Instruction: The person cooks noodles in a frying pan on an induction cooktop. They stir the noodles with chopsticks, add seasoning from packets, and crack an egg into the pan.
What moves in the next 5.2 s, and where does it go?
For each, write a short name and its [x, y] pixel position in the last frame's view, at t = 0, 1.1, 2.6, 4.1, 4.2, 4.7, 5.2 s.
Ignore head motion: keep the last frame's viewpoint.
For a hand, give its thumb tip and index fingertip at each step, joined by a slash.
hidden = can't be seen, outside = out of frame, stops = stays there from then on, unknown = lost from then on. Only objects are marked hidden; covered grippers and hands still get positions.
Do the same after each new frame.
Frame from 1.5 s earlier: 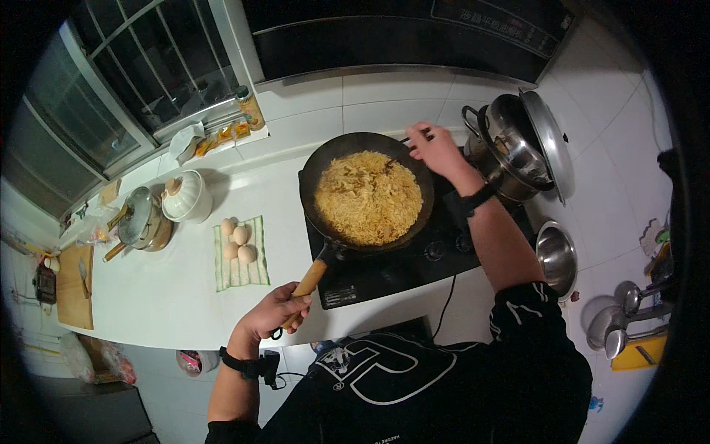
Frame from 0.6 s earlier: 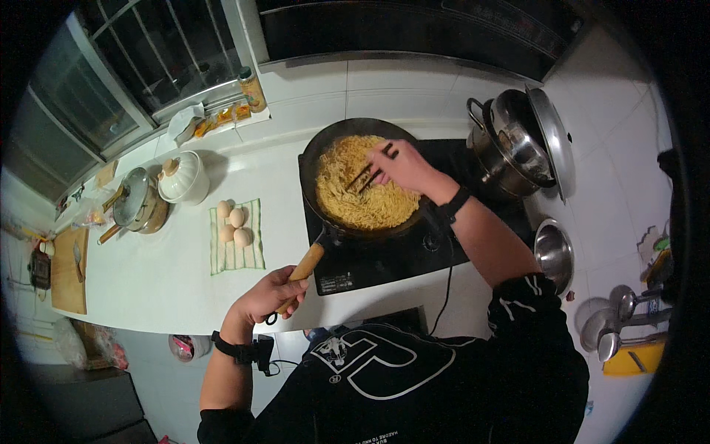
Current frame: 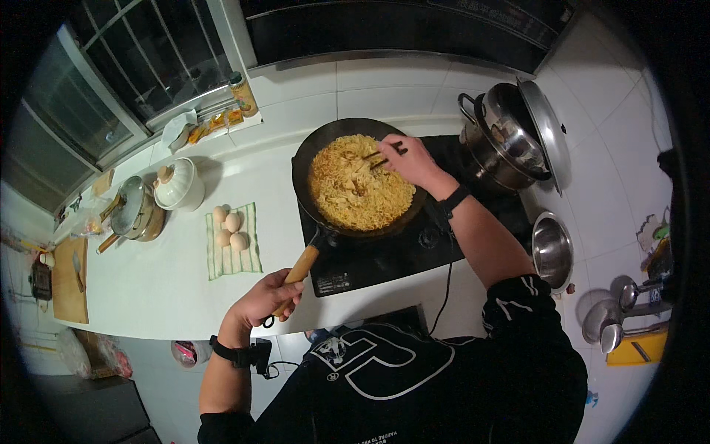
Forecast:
black chopsticks: [384, 155] [374, 174] [424, 158] [548, 407] [548, 419] outside outside
left hand: [303, 287]/[305, 280] [303, 286]/[304, 281] [301, 285]/[305, 279] [270, 312]/[280, 321] [289, 333]/[290, 332] [496, 402]/[485, 397] [511, 394]/[508, 391]
right hand: [387, 139]/[386, 145] [374, 151]/[376, 161] [438, 136]/[432, 146] [551, 435]/[548, 425] outside/[544, 440] outside outside

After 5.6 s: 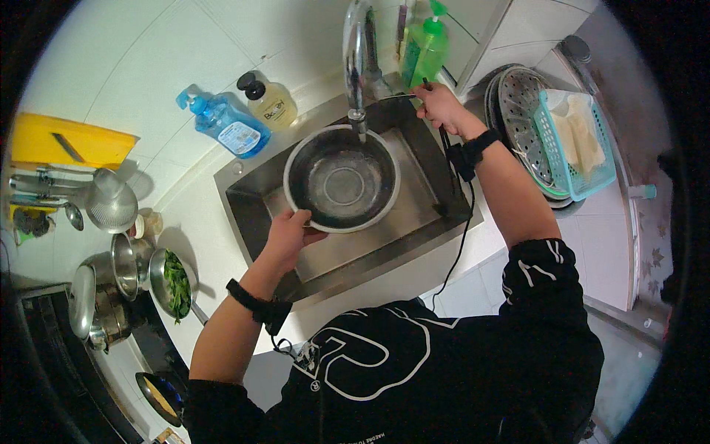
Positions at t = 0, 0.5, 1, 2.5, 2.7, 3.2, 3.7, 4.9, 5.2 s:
black chopsticks: [446, 147] [451, 183] [459, 192] [422, 153] [428, 138] [461, 170] [459, 148] [208, 316] [203, 354]
shallow stainless steel bowl: [342, 179] [358, 161] [351, 180] [330, 180] [304, 191] [260, 199] [284, 201] [172, 345] [191, 360]
left hand: [308, 210]/[314, 210] [337, 207]/[343, 204] [325, 210]/[332, 211] [307, 213]/[312, 208] [279, 221]/[280, 212] [209, 233]/[205, 250] [240, 254]/[237, 253] [200, 364]/[201, 357] [210, 368]/[214, 362]
right hand: [414, 88]/[414, 89] [441, 117]/[434, 121] [474, 115]/[458, 115] [411, 89]/[406, 95] [411, 77]/[400, 87] [472, 88]/[455, 88] [493, 107]/[478, 127] [228, 337]/[225, 335] [211, 370]/[205, 369]

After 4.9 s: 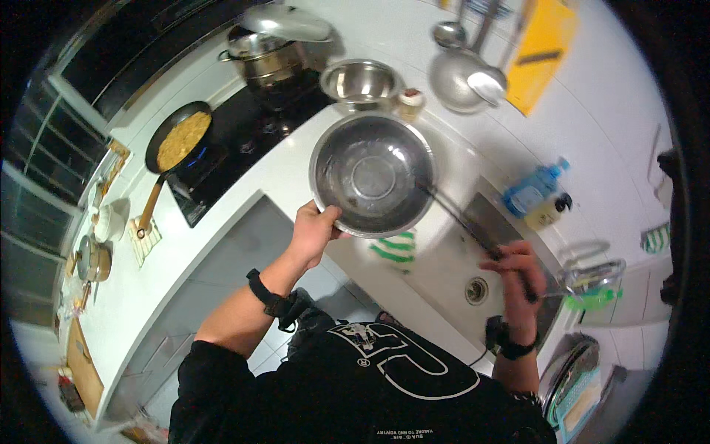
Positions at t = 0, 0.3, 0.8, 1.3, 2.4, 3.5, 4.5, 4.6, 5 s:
black chopsticks: [477, 236] [318, 201] [323, 180] [319, 170] stops
shallow stainless steel bowl: [373, 174] [280, 182] [270, 155] stops
egg: hidden [146, 229] [146, 229] [146, 229] [206, 171] [246, 90] [197, 125] [194, 133] [194, 132]
left hand: [338, 209]/[346, 208] [283, 207]/[288, 209] [286, 207]/[292, 209] [156, 247]/[155, 247] [152, 180]/[139, 163] [160, 222]/[165, 215] [153, 142]/[150, 124] [160, 133]/[157, 116] [164, 129]/[160, 117]
right hand: [506, 273]/[504, 269] [314, 219]/[310, 210] [333, 194]/[315, 184] [200, 132]/[195, 129] [165, 138]/[169, 142] [221, 96]/[221, 85] [159, 117]/[166, 119] [156, 123]/[163, 124] [167, 126]/[167, 117]

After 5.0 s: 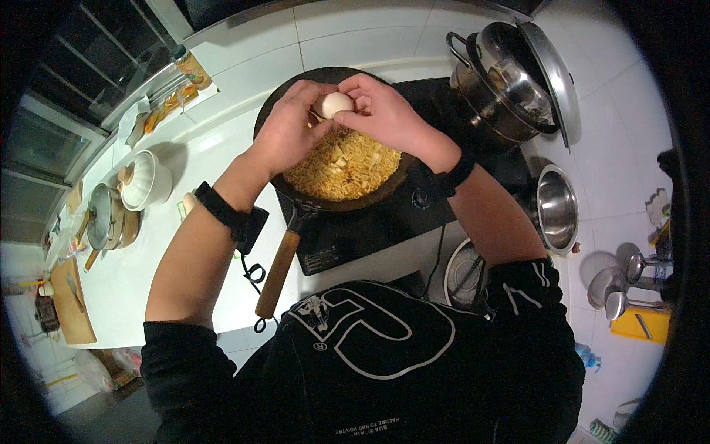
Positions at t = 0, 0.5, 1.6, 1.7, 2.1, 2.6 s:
egg: [336, 105] [335, 107] [333, 104] [332, 99] [339, 119] [305, 126]
left hand: [333, 122]/[334, 92] [333, 121]/[333, 94] [307, 123]/[334, 110] [308, 117]/[334, 105] [305, 138]/[317, 115] [280, 189]/[257, 149]
right hand: [339, 118]/[339, 93] [342, 119]/[342, 93] [363, 115]/[346, 98] [364, 109]/[347, 89] [359, 126]/[346, 102] [280, 177]/[270, 129]

